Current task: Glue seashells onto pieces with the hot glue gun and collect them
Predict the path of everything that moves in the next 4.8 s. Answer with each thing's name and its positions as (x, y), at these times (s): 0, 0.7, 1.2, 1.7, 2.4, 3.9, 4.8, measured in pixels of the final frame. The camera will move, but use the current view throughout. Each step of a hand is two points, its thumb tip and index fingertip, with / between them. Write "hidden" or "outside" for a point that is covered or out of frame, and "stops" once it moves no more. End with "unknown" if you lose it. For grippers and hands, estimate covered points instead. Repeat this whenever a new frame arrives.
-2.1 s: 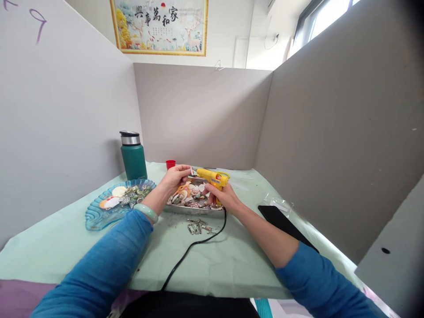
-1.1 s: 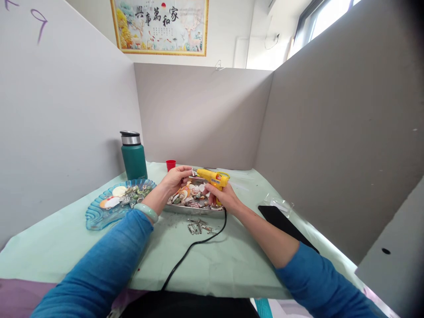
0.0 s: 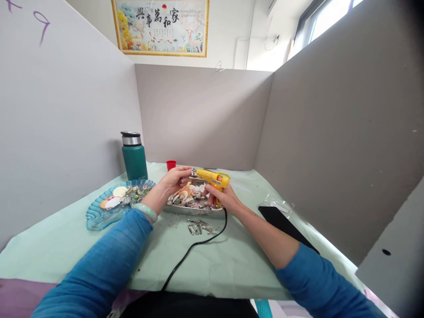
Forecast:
yellow hot glue gun: (216, 179) (216, 179) (216, 179) (219, 177) (220, 174) (223, 174) (220, 176)
small seashell piece with metal clip: (193, 172) (192, 172) (194, 173) (195, 174) (208, 183) (205, 181) (209, 184)
left hand: (195, 172)/(194, 170) (194, 171)/(192, 171) (194, 173)/(193, 171) (197, 175)/(195, 175) (210, 183)/(208, 184) (202, 178)/(205, 176) (207, 185)/(206, 182)
right hand: (206, 186)/(205, 191) (206, 187)/(205, 191) (207, 186)/(205, 191) (210, 184)/(208, 185) (209, 184)/(209, 181) stops

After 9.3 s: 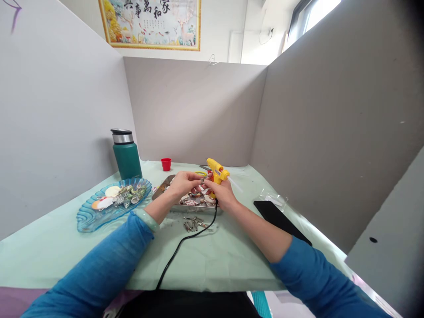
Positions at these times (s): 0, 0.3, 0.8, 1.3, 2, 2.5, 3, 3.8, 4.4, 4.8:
small seashell piece with metal clip: (203, 180) (204, 179) (205, 179) (203, 178) (204, 178) (195, 183) (138, 186) hidden hidden hidden
left hand: (203, 183)/(205, 179) (204, 181)/(205, 177) (207, 181)/(204, 178) (207, 180)/(202, 176) (207, 180)/(204, 180) (198, 185)/(196, 183) (139, 189)/(142, 184) (197, 187)/(202, 187) (193, 192)/(195, 192) (195, 193)/(196, 194)
right hand: (205, 181)/(209, 176) (206, 180)/(210, 175) (207, 179)/(210, 175) (206, 179)/(209, 176) (206, 180)/(209, 176) (209, 179)/(213, 175) (206, 180)/(211, 177) (211, 173)/(213, 174) (208, 180)/(210, 180) (208, 180)/(210, 180)

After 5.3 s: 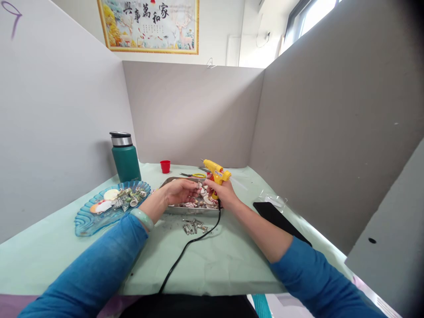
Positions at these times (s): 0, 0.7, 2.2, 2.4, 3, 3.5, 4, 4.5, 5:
yellow hot glue gun: (218, 172) (218, 172) (215, 175) (215, 175) (214, 175) (212, 176) (213, 176) (212, 176) (210, 176)
small dark seashell piece: (199, 186) (201, 183) (189, 179) (195, 185) (193, 192) (199, 186) (200, 187) (189, 176) (187, 174)
left hand: (199, 187)/(198, 188) (203, 184)/(204, 188) (193, 177)/(190, 180) (196, 187)/(196, 187) (190, 196)/(193, 194) (199, 185)/(199, 187) (202, 189)/(198, 191) (189, 177)/(187, 176) (186, 175)/(185, 173)
right hand: (206, 181)/(208, 178) (205, 182)/(208, 177) (204, 184)/(207, 184) (204, 185)/(207, 184) (204, 186)/(206, 184) (201, 188)/(204, 184) (203, 187)/(205, 185) (202, 183)/(204, 188) (200, 185)/(202, 190)

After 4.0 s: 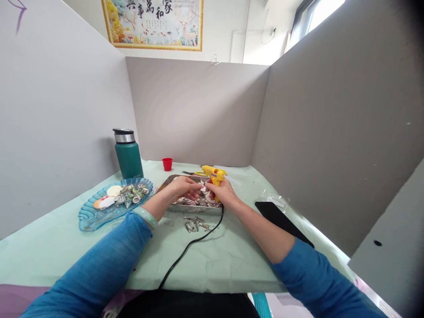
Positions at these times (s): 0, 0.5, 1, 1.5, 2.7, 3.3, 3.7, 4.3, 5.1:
small dark seashell piece: (202, 185) (191, 174) stops
left hand: (204, 187)/(200, 189) (191, 175)/(189, 174) stops

